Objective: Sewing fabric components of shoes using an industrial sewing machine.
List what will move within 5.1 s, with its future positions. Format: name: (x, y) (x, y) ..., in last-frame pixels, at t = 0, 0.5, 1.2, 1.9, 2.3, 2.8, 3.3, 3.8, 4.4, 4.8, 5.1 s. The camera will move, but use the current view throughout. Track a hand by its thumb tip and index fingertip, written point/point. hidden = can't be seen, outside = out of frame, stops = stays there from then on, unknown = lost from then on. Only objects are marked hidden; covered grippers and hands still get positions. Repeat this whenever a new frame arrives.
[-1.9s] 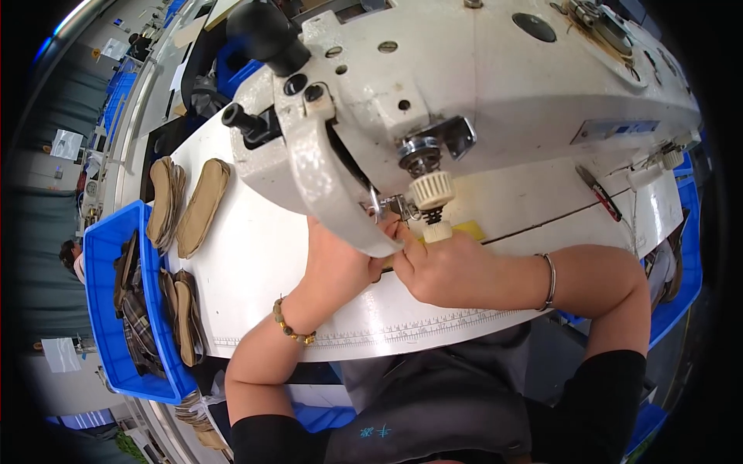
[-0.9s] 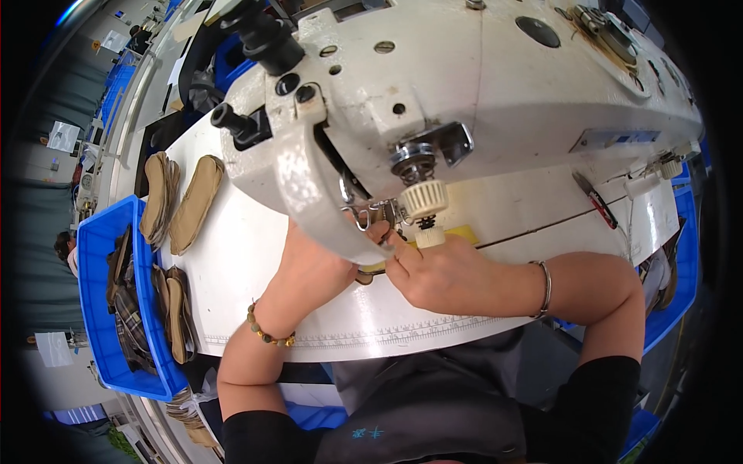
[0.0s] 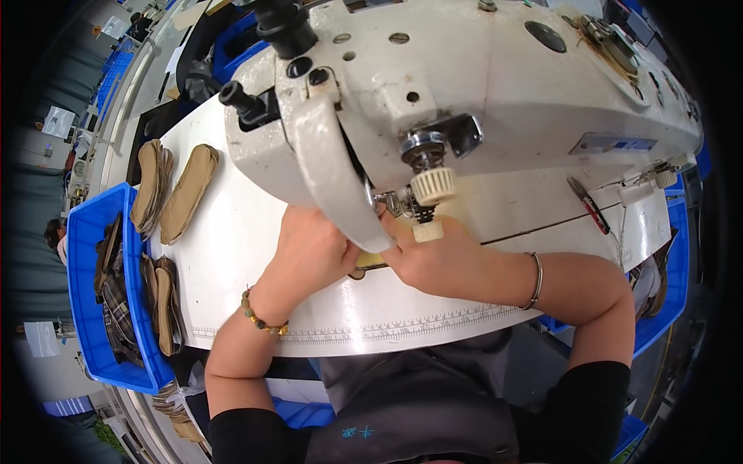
plaid zippered pouch with tan lining: (310, 206) (279, 204) (366, 222) hidden hidden (315, 180) (319, 166) (315, 171) (305, 187) (292, 192) (277, 201)
left hand: (360, 225)/(371, 218) (366, 225)/(368, 216) (348, 238)/(357, 217) (347, 228)/(362, 210) (348, 225)/(356, 208) (339, 220)/(366, 203) (340, 215)/(366, 200) (351, 225)/(369, 208) (352, 227)/(367, 205) (350, 236)/(371, 215) (352, 234)/(372, 218)
right hand: (405, 255)/(409, 252) (399, 252)/(403, 246) (406, 258)/(408, 249) (410, 250)/(415, 246) (399, 228)/(413, 234) (392, 214)/(405, 210) (403, 212)/(400, 199) (420, 212)/(409, 207) (419, 230)/(399, 216) (413, 240)/(404, 229) (412, 250)/(417, 248)

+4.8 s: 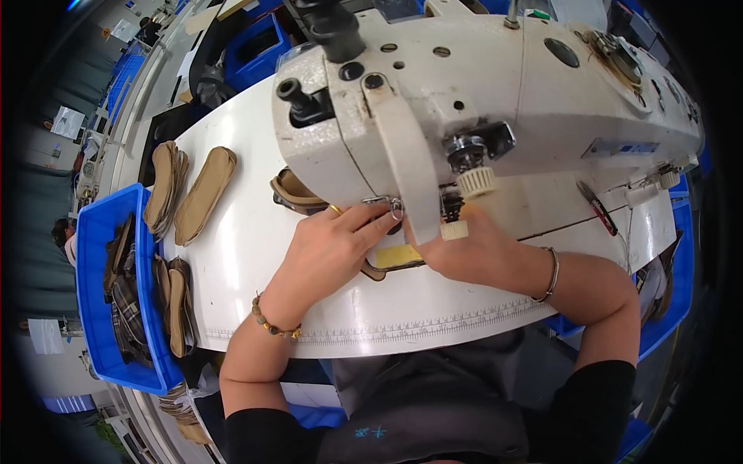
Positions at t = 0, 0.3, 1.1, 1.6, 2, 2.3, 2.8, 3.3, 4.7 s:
plaid zippered pouch with tan lining: (311, 195) (296, 203) hidden hidden (292, 199) (296, 202) (302, 223) (295, 217) (318, 224)
left hand: (369, 238)/(390, 218) (371, 237)/(391, 221) (355, 232)/(373, 217) (362, 232)/(379, 215) (369, 222)/(382, 211) (372, 226)/(385, 214) (372, 235)/(387, 218) (366, 237)/(376, 219) (348, 246)/(365, 238)
right hand: (430, 243)/(421, 232) (429, 253)/(433, 251) (422, 249)/(430, 250) (427, 247)/(432, 248) (423, 248)/(431, 248) (425, 245)/(433, 245) (426, 248)/(430, 248) (426, 240)/(434, 240) (425, 231)/(433, 230)

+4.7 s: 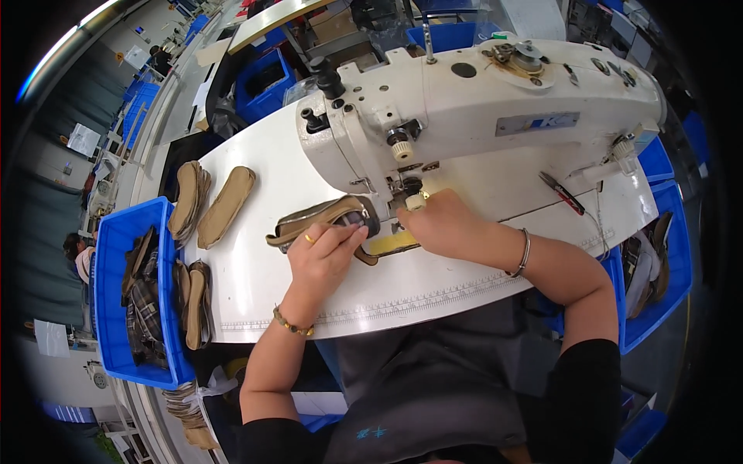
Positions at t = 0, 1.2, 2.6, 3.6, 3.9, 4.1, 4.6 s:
left hand: (349, 240)/(363, 231) outside outside outside (430, 399)/(434, 440) (291, 224)/(282, 205) (235, 200)/(230, 202)
right hand: (413, 228)/(420, 226) (498, 243)/(497, 232) (451, 228)/(451, 228) (449, 228)/(452, 229) (447, 234)/(450, 234) stops

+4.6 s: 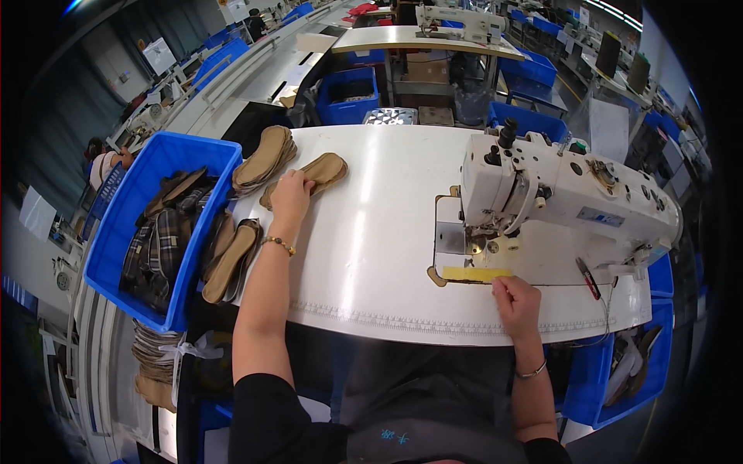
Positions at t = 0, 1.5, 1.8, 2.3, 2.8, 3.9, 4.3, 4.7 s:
tan oval fabric panel: (309, 180) (410, 266) stops
plaid zippered pouch shell: hidden (410, 312) (439, 332) (443, 322) (434, 361) (432, 378) (450, 350) (454, 320)
left hand: (311, 182)/(305, 182) (382, 324)/(389, 328) (424, 334)/(413, 289) (422, 329)/(427, 306) (427, 329)/(426, 317) (424, 333)/(424, 349) (424, 339)/(427, 335) (411, 335)/(415, 318)
right hand: (495, 283)/(497, 283) (432, 315)/(443, 268) (436, 318)/(446, 290) (461, 310)/(471, 291) (451, 322)/(448, 314) (460, 345)/(451, 354) (491, 321)/(479, 319) (477, 323)/(459, 316)

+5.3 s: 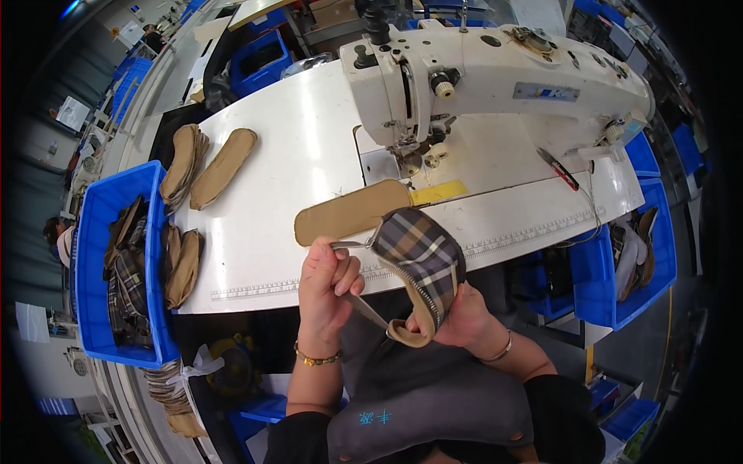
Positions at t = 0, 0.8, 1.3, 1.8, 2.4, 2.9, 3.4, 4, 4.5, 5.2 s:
plaid zippered pouch shell: (416, 267) (436, 241) (421, 243) (391, 269) (422, 310) (426, 312) (425, 313) (415, 295) (410, 299) (400, 306)
left hand: (322, 248)/(339, 259) (363, 261)/(362, 258) (364, 279)/(378, 248) (349, 279)/(344, 276) (393, 294)/(387, 291) (385, 285)/(382, 288) (380, 281)/(386, 293) (388, 280)/(403, 277) (406, 296)/(403, 284) (397, 284)/(395, 288)
right hand: (467, 272)/(416, 272) (461, 254)/(447, 227) (464, 224)/(445, 215) (415, 342)/(423, 332) (409, 297)/(408, 280) (415, 285)/(410, 282) (425, 286)/(418, 286) (420, 272)/(419, 281) (414, 272)/(418, 285) (404, 280)/(410, 283)

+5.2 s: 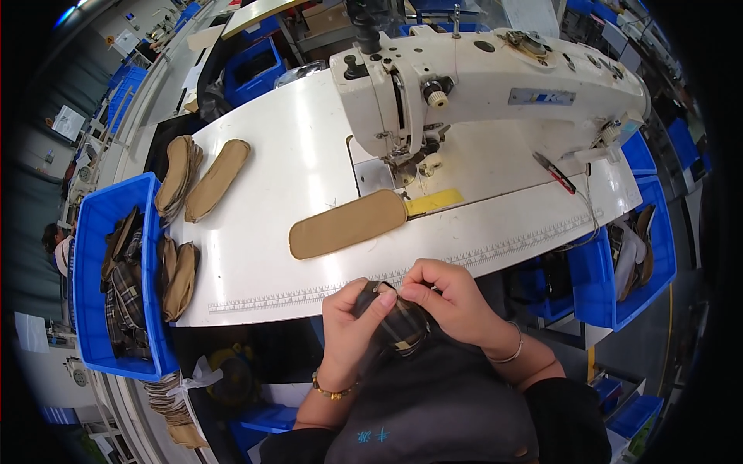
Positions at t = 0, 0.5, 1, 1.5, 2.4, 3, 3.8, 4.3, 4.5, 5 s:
plaid zippered pouch shell: (398, 318) (410, 322) (370, 301) (402, 312) (403, 313) (404, 330) (400, 326) (404, 325) (405, 325) (390, 328)
left hand: (394, 296)/(393, 299) (396, 314)/(398, 306) (310, 298)/(334, 299) (351, 348)/(372, 327) (402, 308)/(383, 304) (388, 311)/(400, 309) (410, 315)/(406, 304) (414, 324)/(412, 322) (417, 325)/(411, 324) (368, 303)/(381, 305)
right hand: (402, 291)/(408, 295) (404, 298)/(406, 307) (404, 318)/(411, 296) (428, 281)/(432, 227) (402, 307)/(410, 287) (410, 325)/(408, 318) (405, 287)/(411, 299) (412, 290)/(415, 304) (413, 289)/(414, 304) (399, 305)/(409, 306)

